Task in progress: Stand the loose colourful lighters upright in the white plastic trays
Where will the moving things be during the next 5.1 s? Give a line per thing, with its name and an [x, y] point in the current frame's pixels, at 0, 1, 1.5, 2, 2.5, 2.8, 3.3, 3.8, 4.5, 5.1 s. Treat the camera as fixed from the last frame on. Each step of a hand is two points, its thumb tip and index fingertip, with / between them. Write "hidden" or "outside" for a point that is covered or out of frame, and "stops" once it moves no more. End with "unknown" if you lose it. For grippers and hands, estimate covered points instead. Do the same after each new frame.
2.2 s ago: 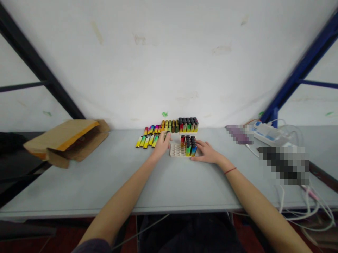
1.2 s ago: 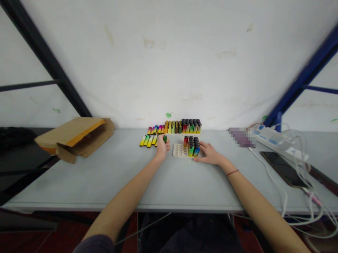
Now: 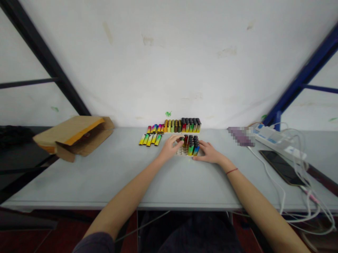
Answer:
green and yellow lighter: [158, 140] [161, 139] [167, 137] [166, 138] [164, 138] [163, 138] [163, 138] [171, 140] [185, 144] [185, 144]
left hand: [183, 141]/[184, 139] [165, 140]/[163, 140] [165, 128]/[167, 135] [163, 126]/[168, 136] [162, 133]/[164, 139] [161, 133]/[164, 139] [160, 130]/[163, 139] [172, 132]/[172, 135] [187, 145]/[187, 143] [160, 138]/[159, 136]

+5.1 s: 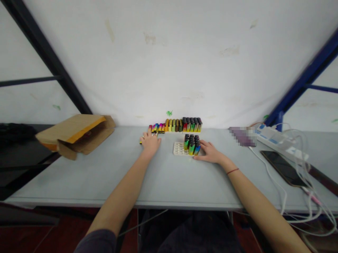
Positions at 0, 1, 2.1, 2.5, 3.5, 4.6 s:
silver and yellow lighter: hidden [165, 137] [164, 138] [172, 140] [185, 145] [185, 146]
left hand: [161, 137]/[159, 135] [165, 128]/[167, 137] [162, 131]/[165, 138] [172, 129]/[174, 136] [187, 143]/[187, 141] [159, 139]/[158, 140]

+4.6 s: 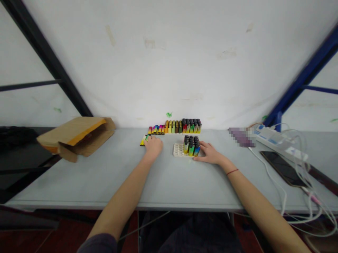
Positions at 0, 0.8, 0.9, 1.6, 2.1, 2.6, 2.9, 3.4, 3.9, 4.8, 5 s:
silver and yellow lighter: [151, 138] [164, 141] [165, 141] [168, 141] [168, 141] [167, 140] [166, 140] [174, 138] [185, 148] [188, 150] [188, 150]
green and yellow lighter: [147, 138] [147, 138] [147, 138] [147, 138] [147, 138] [147, 138] [147, 138] [147, 138] [147, 138] [152, 139] [160, 140]
silver and yellow lighter: [143, 141] [143, 141] [143, 141] [143, 141] [143, 141] [143, 141] [143, 141] [143, 141] [143, 141] [149, 139] [155, 140]
left hand: [159, 140]/[158, 142] [165, 143]/[166, 141] [165, 142]/[166, 141] [167, 128]/[171, 139] [166, 133]/[168, 142] [165, 133]/[167, 141] [165, 133]/[167, 141] [179, 136]/[179, 139] [187, 150]/[188, 148] [152, 141]/[153, 139] [159, 142]/[158, 139]

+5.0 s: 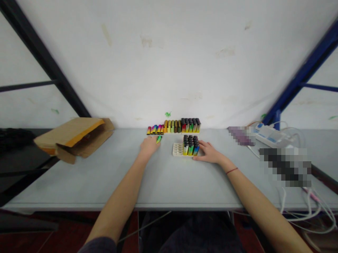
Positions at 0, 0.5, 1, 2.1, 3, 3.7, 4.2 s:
green and yellow lighter: [159, 140] [161, 139] [164, 138] [162, 139] [166, 140] [182, 140] [183, 140]
left hand: [158, 142]/[157, 139] [163, 136]/[162, 137] [162, 126]/[164, 133] [161, 130]/[163, 140] [164, 133]/[167, 140] [180, 138]/[182, 135] [180, 141]/[183, 136]

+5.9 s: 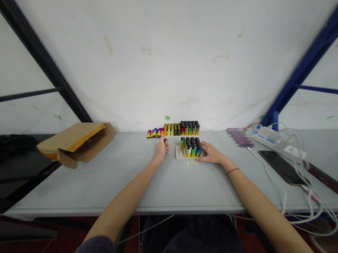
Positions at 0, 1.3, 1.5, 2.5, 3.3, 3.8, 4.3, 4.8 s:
silver and yellow lighter: [166, 143] [168, 140] [175, 142] [182, 145] stops
red and yellow lighter: [149, 134] [149, 134] [149, 134] [149, 134] [147, 132] [144, 141] [152, 142] [152, 137]
magenta and yellow lighter: [153, 134] [153, 134] [153, 134] [153, 134] [151, 131] [148, 140] [157, 143] [157, 144]
blue and yellow lighter: [155, 133] [155, 133] [155, 133] [155, 133] [154, 131] [152, 142] [160, 145] [160, 144]
blue and yellow lighter: hidden hidden hidden hidden [158, 131] [156, 142] [165, 144] [165, 142]
left hand: [165, 134]/[166, 144] [171, 137]/[170, 138] [177, 141]/[177, 139] [166, 136]/[169, 132] [154, 136]/[156, 133] [154, 150]/[155, 144] [158, 144]/[159, 141] [154, 140]/[153, 140]

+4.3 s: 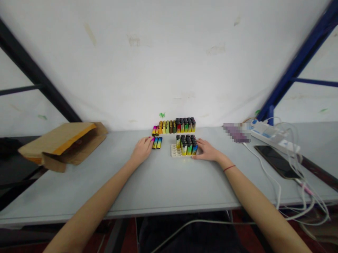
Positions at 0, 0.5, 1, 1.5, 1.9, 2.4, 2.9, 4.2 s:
red and yellow lighter: [147, 141] [146, 136] [157, 135] [156, 140] [155, 142] [156, 143] [155, 142] [176, 146]
left hand: [153, 143]/[154, 139] [149, 138]/[148, 139] [165, 132]/[161, 133] [155, 131]/[159, 141] [154, 135]/[157, 143] [153, 132]/[158, 142] [152, 132]/[157, 142] [179, 146]/[180, 144]

